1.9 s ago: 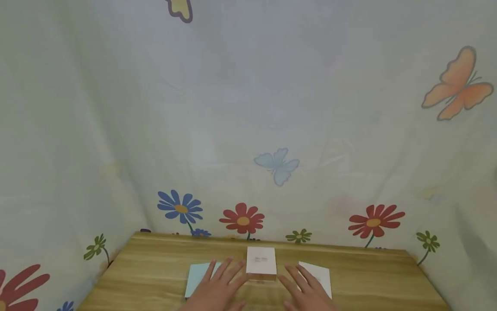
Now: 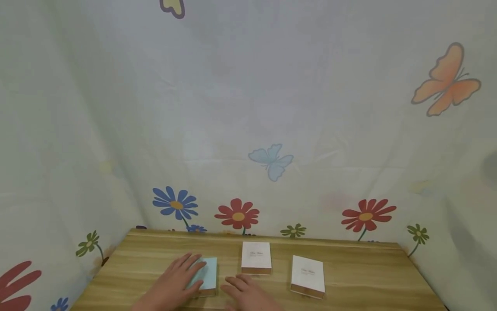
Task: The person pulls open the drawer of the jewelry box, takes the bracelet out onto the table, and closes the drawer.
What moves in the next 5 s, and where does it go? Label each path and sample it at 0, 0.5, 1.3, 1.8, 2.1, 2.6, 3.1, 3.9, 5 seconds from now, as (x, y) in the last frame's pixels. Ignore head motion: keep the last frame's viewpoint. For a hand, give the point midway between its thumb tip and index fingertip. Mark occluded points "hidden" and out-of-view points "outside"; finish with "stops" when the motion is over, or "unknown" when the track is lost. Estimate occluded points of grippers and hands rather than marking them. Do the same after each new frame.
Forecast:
light blue jewelry box with sliding drawer: (201, 276) (202, 275) (201, 279) (201, 279) (201, 279) (200, 280) (193, 284) stops
left hand: (203, 270) (211, 270) (207, 269) (200, 270) (208, 275) (210, 277) (202, 280) stops
right hand: (218, 294) (210, 301) (213, 297) (220, 290) (222, 286) (218, 279) (212, 285) (203, 284) (204, 278)

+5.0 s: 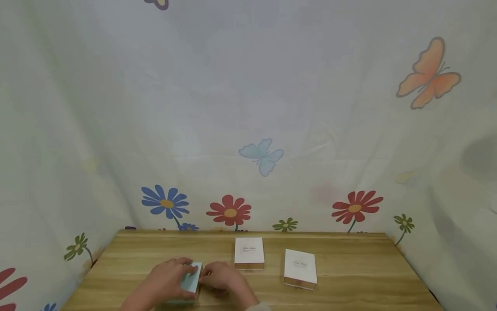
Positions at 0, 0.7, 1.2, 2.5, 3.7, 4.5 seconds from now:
right hand: (197, 277) (200, 276) (196, 277) (199, 281) (211, 283) (218, 284)

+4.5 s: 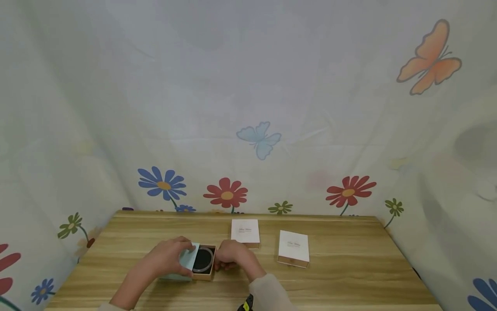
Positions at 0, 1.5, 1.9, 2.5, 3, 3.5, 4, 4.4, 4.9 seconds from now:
right hand: (215, 263) (222, 263) (223, 263) (222, 258) (221, 245) (215, 243) (206, 251) (202, 253) (199, 255)

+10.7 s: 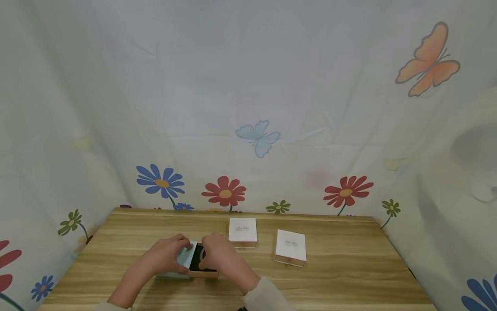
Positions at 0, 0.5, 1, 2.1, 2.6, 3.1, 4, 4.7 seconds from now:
pale translucent bangle bracelet: (209, 254) (213, 254) (217, 253) (223, 259) (228, 263) (229, 268) (229, 272) (228, 275)
right hand: (199, 256) (204, 255) (208, 252) (217, 262) (222, 265) (225, 267) (222, 272) (220, 274)

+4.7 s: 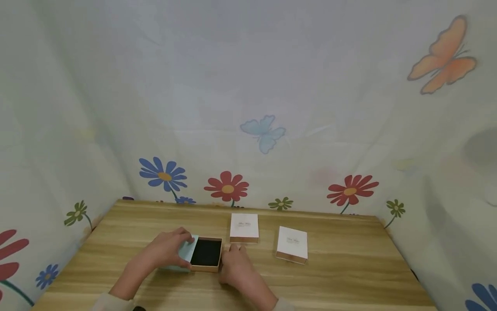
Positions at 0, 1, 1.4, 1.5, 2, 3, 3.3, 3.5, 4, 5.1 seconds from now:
right hand: (221, 269) (221, 250) (220, 248) (220, 248) (220, 251) (212, 251) (208, 251) (206, 251) (199, 250) (206, 249)

